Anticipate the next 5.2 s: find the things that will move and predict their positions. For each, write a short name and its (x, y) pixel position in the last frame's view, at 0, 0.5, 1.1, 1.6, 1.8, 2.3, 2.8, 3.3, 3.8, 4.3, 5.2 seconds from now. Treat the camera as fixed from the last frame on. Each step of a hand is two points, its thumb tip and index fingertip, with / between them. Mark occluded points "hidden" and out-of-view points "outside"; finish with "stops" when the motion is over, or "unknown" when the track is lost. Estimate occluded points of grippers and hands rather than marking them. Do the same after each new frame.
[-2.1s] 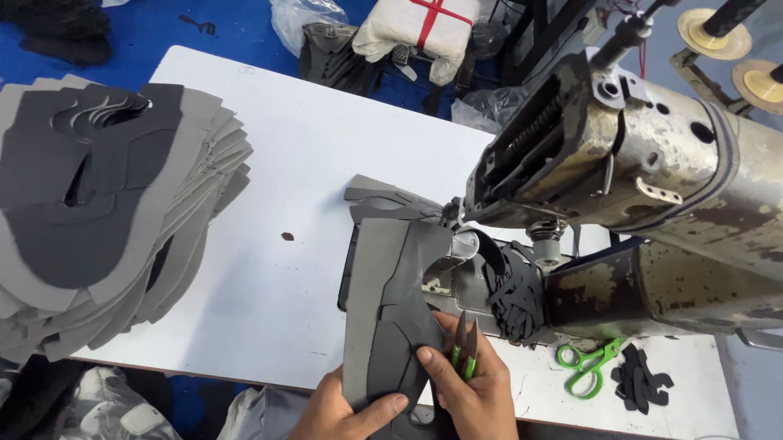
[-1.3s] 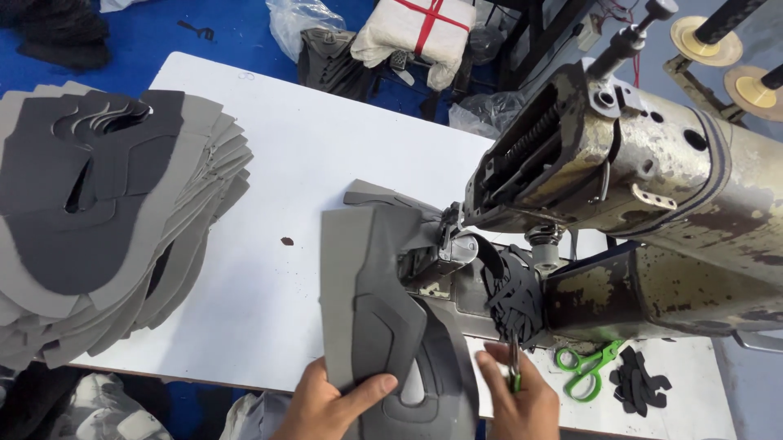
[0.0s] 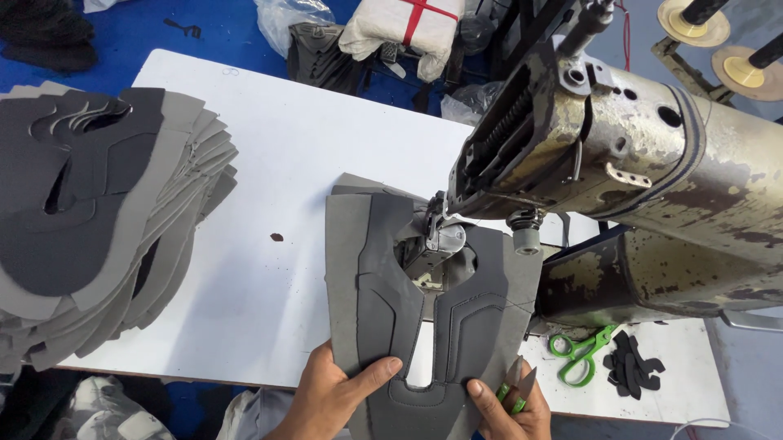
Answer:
grey and black shoe upper: (410, 318) (409, 317) (374, 328) (395, 323) (416, 312) (444, 295) (397, 243) (388, 207) (395, 229) (388, 244) (398, 227)
green-handled thread snips: (516, 390) (536, 374) (452, 326) (463, 345) (471, 354) (481, 356) (454, 314) (433, 283) (449, 263) (461, 267) (472, 279)
left hand: (392, 362)/(386, 337) (391, 367)/(389, 337) (385, 391)/(386, 365) (379, 374)/(376, 352) (410, 346)/(407, 315) (434, 314)/(419, 308) (421, 263)/(419, 255) (411, 235)/(413, 228) (413, 229)/(417, 227) (405, 250)/(400, 231) (417, 234)/(411, 218)
right hand: (475, 383)/(490, 351) (502, 365)/(513, 343) (406, 338)/(412, 314) (417, 340)/(425, 329) (429, 342)/(436, 331) (442, 338)/(446, 338) (414, 307)/(416, 312) (399, 265)/(400, 276) (416, 253)/(423, 271) (428, 260)/(431, 274) (452, 255)/(445, 273)

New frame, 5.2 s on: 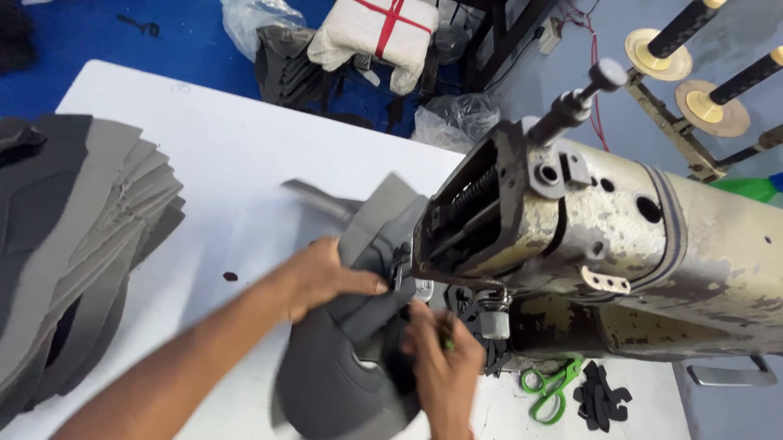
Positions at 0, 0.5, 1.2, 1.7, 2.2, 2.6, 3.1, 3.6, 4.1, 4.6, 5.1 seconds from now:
grey and black shoe upper: (357, 315) (401, 323) (401, 330) (400, 318) (402, 298) (397, 275) (402, 276) (388, 285) stops
grey and black shoe upper: (323, 203) (323, 203) (323, 203) (323, 203) (323, 203) (323, 203) (323, 203) (302, 300) (242, 326) (235, 322) (296, 115)
green-handled thread snips: (445, 336) (514, 392) (501, 408) (498, 409) (499, 377) (429, 408) (412, 412) (370, 372) (309, 314) (298, 315) (372, 406)
left hand: (384, 296)/(380, 268) (396, 303)/(395, 301) (396, 335)/(397, 317) (397, 327)/(397, 309) (397, 310)/(393, 300) (389, 298)/(389, 276) (305, 216)/(307, 188) (314, 254)/(326, 226) (286, 326)/(276, 259) (286, 328)/(284, 263) (248, 239)/(275, 189)
right hand: (424, 309)/(416, 327) (462, 374)/(483, 347) (443, 392)/(470, 355) (435, 391)/(473, 353) (444, 357)/(467, 332) (452, 376)/(424, 387) (436, 388)/(399, 388) (411, 387)/(399, 390) (311, 331)/(315, 329) (303, 314)/(293, 334) (337, 388)/(355, 355)

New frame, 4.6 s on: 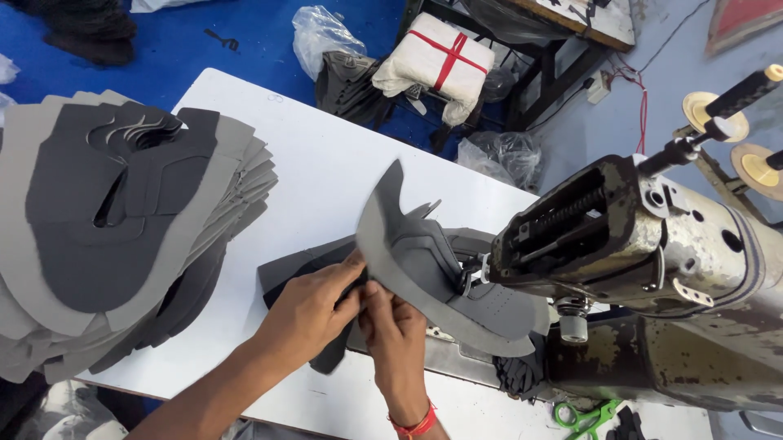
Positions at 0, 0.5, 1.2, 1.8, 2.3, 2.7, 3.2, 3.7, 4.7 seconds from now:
grey and black shoe upper: (438, 275) (438, 275) (413, 298) (417, 299) (431, 302) (436, 305) (441, 286) (439, 296) (438, 289)
grey and black shoe upper: (321, 281) (425, 108) hidden hidden hidden hidden hidden hidden hidden
green-handled thread snips: (368, 286) (417, 384) (500, 320) (502, 323) (512, 380) (512, 384) (527, 343) (494, 350) (513, 319)
left hand: (359, 295)/(369, 235) (348, 208)/(383, 167) (439, 289)/(439, 262) (437, 281)/(437, 258) (434, 353)/(428, 298) (428, 342)/(429, 298) (439, 310)/(437, 266) (446, 271)/(467, 243) (437, 274)/(455, 242)
right hand: (374, 285)/(361, 302) (387, 363)/(405, 336) (474, 309)/(485, 289) (479, 311)/(481, 296) (480, 374)/(505, 339) (482, 372)/(509, 339) (500, 334)/(518, 307) (465, 343)/(469, 327) (487, 303)/(486, 301)

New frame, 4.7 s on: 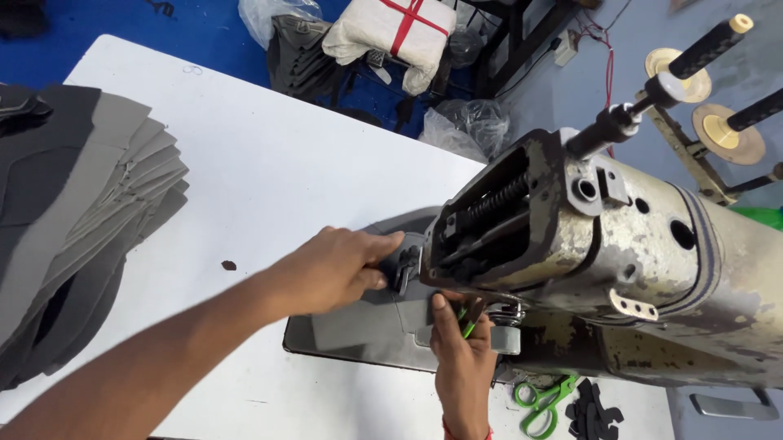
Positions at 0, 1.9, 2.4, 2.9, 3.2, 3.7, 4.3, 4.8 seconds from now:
grey and black shoe upper: (382, 293) (354, 254) stops
grey and black shoe upper: (49, 196) outside (79, 368) (389, 418) (366, 421) (344, 423) (345, 434) outside
green-handled thread snips: (469, 318) hidden hidden hidden outside (417, 433) (407, 439) (454, 426)
left hand: (381, 276)/(402, 238) outside (89, 398)/(85, 315) outside/(366, 411) outside/(354, 424) outside outside outside/(340, 423)

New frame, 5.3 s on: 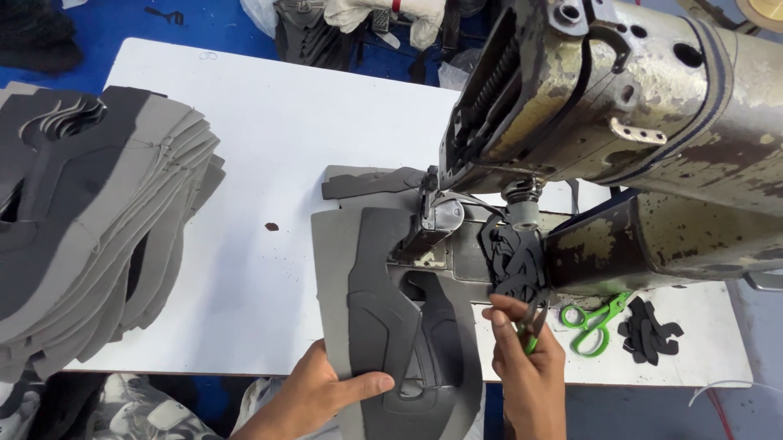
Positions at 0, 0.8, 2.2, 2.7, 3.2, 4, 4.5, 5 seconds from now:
grey and black shoe upper: (394, 328) (396, 325) (433, 304) (372, 264) (366, 235) (378, 254) (375, 246) (422, 256)
green-handled thread snips: (531, 328) (495, 335) (481, 335) (448, 276) (442, 258) (459, 241) (457, 240) (553, 284)
black curved trim strip: (395, 330) (403, 328) (427, 344) (386, 298) (380, 274) (406, 280) (404, 266) (426, 248)
left hand: (388, 380)/(385, 347) (396, 382)/(386, 336) (433, 299)/(431, 286) (413, 236)/(415, 229) (410, 218)/(411, 216) (404, 236)/(400, 179) (406, 220)/(407, 189) (418, 233)/(412, 217)
right hand: (498, 315)/(492, 301) (462, 326)/(457, 310) (446, 331)/(453, 335) (410, 268)/(413, 282) (405, 243)/(407, 261) (426, 239)/(426, 253) (429, 225)/(418, 247) (525, 273)/(529, 282)

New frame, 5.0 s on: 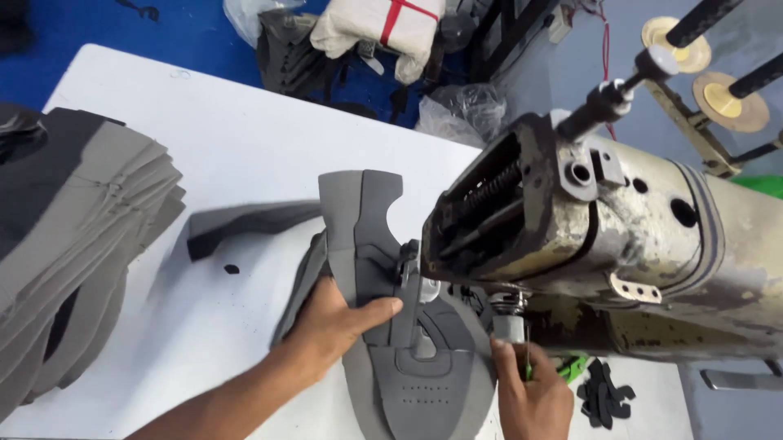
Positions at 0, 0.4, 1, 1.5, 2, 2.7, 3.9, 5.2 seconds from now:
grey and black shoe upper: (269, 238) (269, 238) (269, 238) (269, 238) (269, 238) (269, 238) (249, 316) (188, 83)
grey and black shoe upper: (398, 315) (409, 312) (407, 312) (413, 301) (412, 279) (409, 272) (365, 275) (367, 305)
green-handled thread snips: (527, 354) (519, 393) (513, 392) (506, 400) (505, 369) hidden (298, 296) (464, 321)
black curved trim strip: (401, 291) (406, 289) (407, 290) (407, 277) (408, 239) (400, 233) (400, 233) hidden
left hand: (397, 304)/(392, 278) (402, 314)/(395, 287) (405, 336)/(389, 309) (403, 319)/(386, 292) (407, 291)/(387, 257) (349, 251)/(331, 208) (265, 329)/(278, 269) (393, 280)/(399, 261)
right hand: (501, 341)/(503, 347) (463, 374)/(493, 343) (454, 377)/(484, 343) (448, 378)/(481, 342) (462, 348)/(476, 337) (424, 381)/(403, 368) (299, 309)/(299, 324) (431, 310)/(444, 284)

